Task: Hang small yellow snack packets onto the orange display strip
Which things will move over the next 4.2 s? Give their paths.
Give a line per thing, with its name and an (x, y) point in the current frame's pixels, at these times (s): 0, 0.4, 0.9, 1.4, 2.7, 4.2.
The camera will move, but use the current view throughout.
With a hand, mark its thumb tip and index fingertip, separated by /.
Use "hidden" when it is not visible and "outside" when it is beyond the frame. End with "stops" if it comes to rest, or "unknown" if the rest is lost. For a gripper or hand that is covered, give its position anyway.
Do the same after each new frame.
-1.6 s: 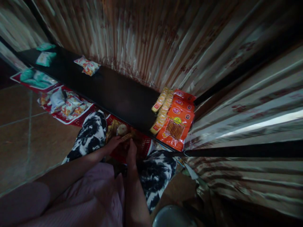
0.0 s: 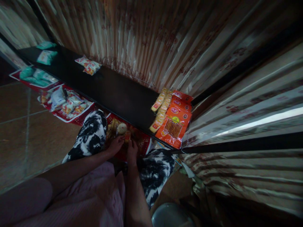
small yellow snack packet: (127, 137) (125, 138) (126, 136) (126, 135) (145, 115) (156, 108)
left hand: (124, 140)/(126, 138) (123, 140)/(124, 138) (121, 141)/(123, 138) (121, 140)/(123, 136) (138, 121)/(141, 118) (148, 115)/(152, 114)
right hand: (130, 140)/(129, 138) (129, 141)/(127, 139) (127, 142)/(127, 138) (128, 141)/(129, 137) (143, 125)/(145, 119) (147, 114)/(150, 112)

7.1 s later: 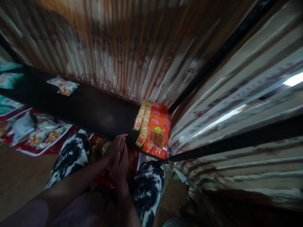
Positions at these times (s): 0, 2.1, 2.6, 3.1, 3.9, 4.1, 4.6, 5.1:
left hand: (123, 139)/(127, 135) (106, 164)/(110, 156) (107, 162)/(110, 155) (110, 163)/(113, 157) (108, 167)/(113, 161) (109, 165)/(111, 157) (111, 167)/(115, 160) (111, 168)/(114, 163)
right hand: (119, 154)/(124, 145) (113, 163)/(113, 158) (116, 165)/(115, 160) (118, 164)/(117, 161) (113, 166)/(112, 160) (112, 165)/(113, 158) (117, 162)/(117, 158) (117, 162)/(118, 157)

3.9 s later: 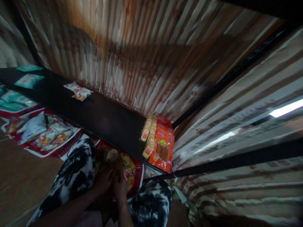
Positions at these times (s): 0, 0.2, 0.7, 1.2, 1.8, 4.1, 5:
small yellow snack packet: hidden hidden hidden (120, 169) (118, 166) (111, 168) (116, 166)
left hand: (111, 176)/(116, 171) (112, 175)/(115, 166) (116, 176)/(120, 169) (115, 177)/(118, 173) (111, 175)/(115, 167) (108, 168)/(110, 168) (114, 169)/(113, 170)
right hand: (117, 176)/(116, 169) (116, 175)/(117, 168) (122, 172)/(122, 168) (122, 172)/(121, 166) (119, 172)/(119, 164) (118, 173)/(117, 168) (118, 172)/(115, 170)

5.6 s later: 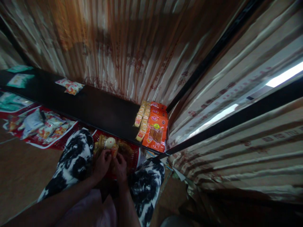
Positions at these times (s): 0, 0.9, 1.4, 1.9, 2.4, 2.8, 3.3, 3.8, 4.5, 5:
small yellow snack packet: (115, 151) (121, 141) (127, 132) (132, 127) (136, 124) (137, 123) (138, 123) (138, 123) (138, 124) (138, 125)
left hand: (111, 154)/(111, 152) (116, 148)/(116, 144) (124, 137)/(123, 135) (129, 132)/(129, 131) (132, 129)/(131, 129) (133, 128)/(132, 128) (133, 130)/(134, 128) (134, 128)/(135, 127) stops
right hand: (115, 157)/(114, 153) (122, 150)/(121, 143) (126, 142)/(128, 135) (129, 136)/(130, 131) (129, 132)/(132, 128) (130, 131)/(133, 128) (131, 130)/(133, 126) (131, 130)/(134, 126) (134, 135)/(136, 129) (139, 137)/(139, 131)

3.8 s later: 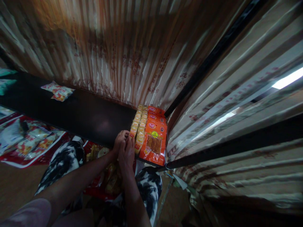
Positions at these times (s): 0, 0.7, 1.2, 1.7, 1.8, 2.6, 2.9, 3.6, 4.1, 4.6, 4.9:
left hand: (128, 138)/(130, 136) (128, 137)/(129, 136) (128, 136)/(130, 137) (128, 136)/(129, 138) (127, 137)/(129, 138) (106, 169)/(110, 168) (98, 170)/(102, 168) (104, 179)/(109, 172) (105, 170)/(105, 164) (101, 167)/(103, 163) (101, 166)/(103, 165)
right hand: (124, 141)/(128, 135) (128, 148)/(130, 140) (134, 150)/(134, 142) (132, 153)/(131, 145) (129, 156)/(128, 148) (113, 172)/(113, 164) (114, 172)/(113, 165) (111, 174)/(110, 167) (111, 172)/(108, 165) stops

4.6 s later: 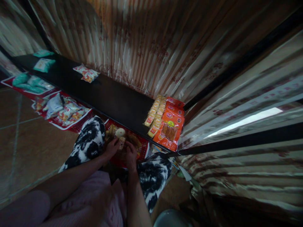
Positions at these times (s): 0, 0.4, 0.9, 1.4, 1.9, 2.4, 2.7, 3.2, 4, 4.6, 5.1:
small yellow snack packet: (121, 143) (121, 144) (121, 144) (119, 145) (118, 146) (118, 145) (119, 145) (121, 144) (123, 143) (126, 141) (128, 140)

